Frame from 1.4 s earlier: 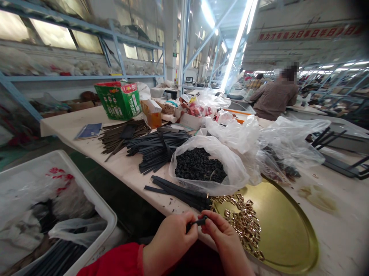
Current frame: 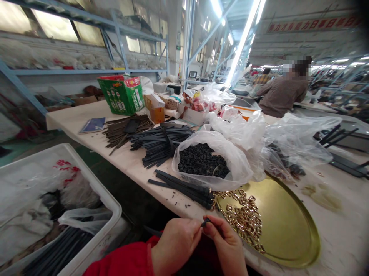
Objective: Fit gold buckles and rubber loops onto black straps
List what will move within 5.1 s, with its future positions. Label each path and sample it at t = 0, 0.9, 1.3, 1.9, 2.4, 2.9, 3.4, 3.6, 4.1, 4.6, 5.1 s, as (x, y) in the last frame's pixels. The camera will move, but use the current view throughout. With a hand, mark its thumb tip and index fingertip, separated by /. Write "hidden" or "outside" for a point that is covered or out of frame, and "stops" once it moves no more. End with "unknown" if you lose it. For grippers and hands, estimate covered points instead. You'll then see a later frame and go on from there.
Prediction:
black strap: (199, 226) (202, 232) (200, 234) (202, 235) (199, 234) (198, 236) (190, 243) (194, 241) (199, 244) (199, 253) (201, 273)
gold buckle: hidden hidden hidden hidden hidden (204, 238) (202, 245) (211, 237) (214, 242) hidden hidden
black rubber loop: (205, 222) (208, 229) (206, 232) (205, 235) (206, 231) (202, 236) (198, 243) (200, 241) (202, 244) (199, 250) (199, 267)
left hand: (199, 228)/(198, 235) (201, 235)/(198, 242) (200, 238)/(197, 247) (204, 238)/(204, 252) (202, 239)/(205, 236) (200, 237)/(196, 234) (200, 248)/(197, 243) (200, 248)/(203, 242) (205, 249)/(204, 244) (199, 257)/(204, 255) (199, 274)/(201, 268)
right hand: (207, 224)/(205, 218) (209, 232)/(210, 231) (205, 235)/(209, 234) (208, 237)/(204, 233) (208, 232)/(204, 230) (216, 236)/(204, 232) (206, 247)/(208, 254) (206, 233)/(209, 235) (204, 237)/(208, 244) (202, 255)/(204, 255) (202, 269)/(198, 262)

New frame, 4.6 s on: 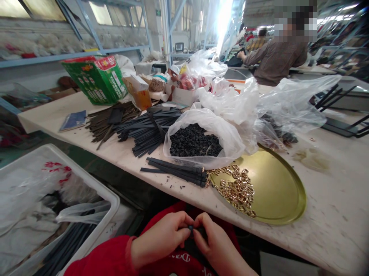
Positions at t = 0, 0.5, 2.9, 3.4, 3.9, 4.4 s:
black strap: (191, 231) (192, 248) hidden hidden hidden hidden
black rubber loop: (191, 228) (191, 243) hidden hidden hidden hidden
bundle of buckled black straps: (178, 172) (178, 172) (44, 271) hidden hidden hidden
left hand: (190, 235)/(195, 232) (189, 249)/(193, 243) (28, 259)/(38, 257) (92, 175)/(97, 172) (154, 148)/(154, 148) (150, 151)/(149, 152)
right hand: (194, 232)/(196, 231) (194, 244)/(190, 239) unknown

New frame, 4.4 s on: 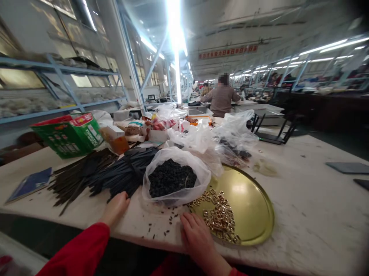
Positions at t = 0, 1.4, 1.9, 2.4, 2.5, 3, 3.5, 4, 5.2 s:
black strap: hidden (163, 225) (189, 192) (211, 214) (198, 207) (200, 234) (133, 214) (134, 191) (151, 246)
pile of gold buckles: (220, 218) (213, 217) (219, 216) (226, 221) (223, 217) (229, 230) (209, 226) stops
left hand: (129, 199)/(129, 200) (178, 227)/(177, 231) (191, 190)/(196, 186) (206, 209)/(212, 204) (201, 206)/(206, 200) (217, 223)/(221, 215) (149, 199)/(156, 190) (146, 180)/(145, 183) (163, 240)/(165, 233)
right hand: (185, 227)/(179, 217) (207, 206)/(204, 204) (201, 186)/(197, 186) (230, 209)/(222, 200) (229, 204)/(223, 194) (226, 219)/(217, 208) (190, 206)/(181, 193) (171, 193)/(168, 186) (178, 222)/(171, 212)

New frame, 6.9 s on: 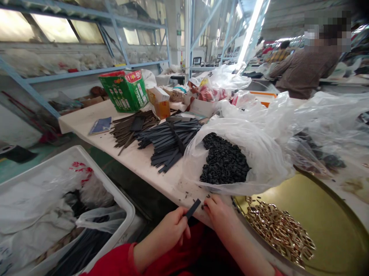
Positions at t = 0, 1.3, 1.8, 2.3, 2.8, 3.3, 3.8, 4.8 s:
black strap: (188, 214) hidden hidden (205, 241) (226, 229) (225, 221) (226, 220) (211, 218)
gold buckle: hidden hidden hidden hidden hidden hidden (256, 217) (226, 225)

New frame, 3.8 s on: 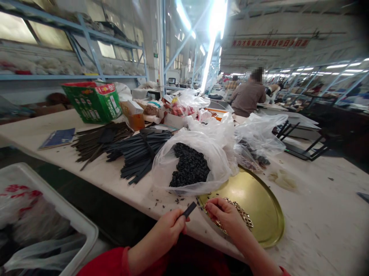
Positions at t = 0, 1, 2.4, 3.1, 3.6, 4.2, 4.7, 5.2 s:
black strap: (184, 215) (174, 217) (179, 235) (179, 237) (181, 235) (179, 225) (177, 200) (177, 196)
gold buckle: (208, 209) (185, 220) (187, 227) (179, 237) (181, 235) (180, 223) (183, 200) (183, 207)
left hand: (186, 218)/(188, 228) (180, 220)/(181, 223) (181, 240)/(184, 246) (181, 245)/(180, 249) (183, 238)/(181, 248) (183, 228)/(179, 232) (178, 202)/(179, 205) (181, 195)/(180, 201)
right hand: (207, 204)/(206, 208) (190, 222)/(185, 213) (186, 228)/(186, 231) (186, 232)/(184, 240) (188, 228)/(188, 241) (184, 226)/(183, 234) (193, 174)/(191, 173) (188, 192)/(191, 194)

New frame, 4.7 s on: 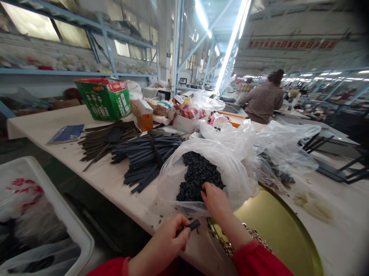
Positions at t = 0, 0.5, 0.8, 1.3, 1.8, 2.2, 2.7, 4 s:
black strap: (187, 228) (189, 226) (194, 250) (190, 265) (184, 267) outside outside outside
gold buckle: (195, 228) (196, 240) (196, 248) (197, 264) (197, 268) outside hidden hidden
black rubber loop: hidden (203, 223) (203, 247) (201, 267) (194, 272) outside outside outside
left hand: (189, 231)/(189, 234) (194, 226)/(192, 232) (196, 254)/(193, 264) (195, 271)/(202, 262) (191, 272)/(188, 266) outside outside outside
right hand: (206, 191)/(203, 190) (205, 225)/(207, 224) (205, 249)/(206, 253) (206, 266)/(202, 264) (196, 274)/outside (198, 268)/outside outside outside

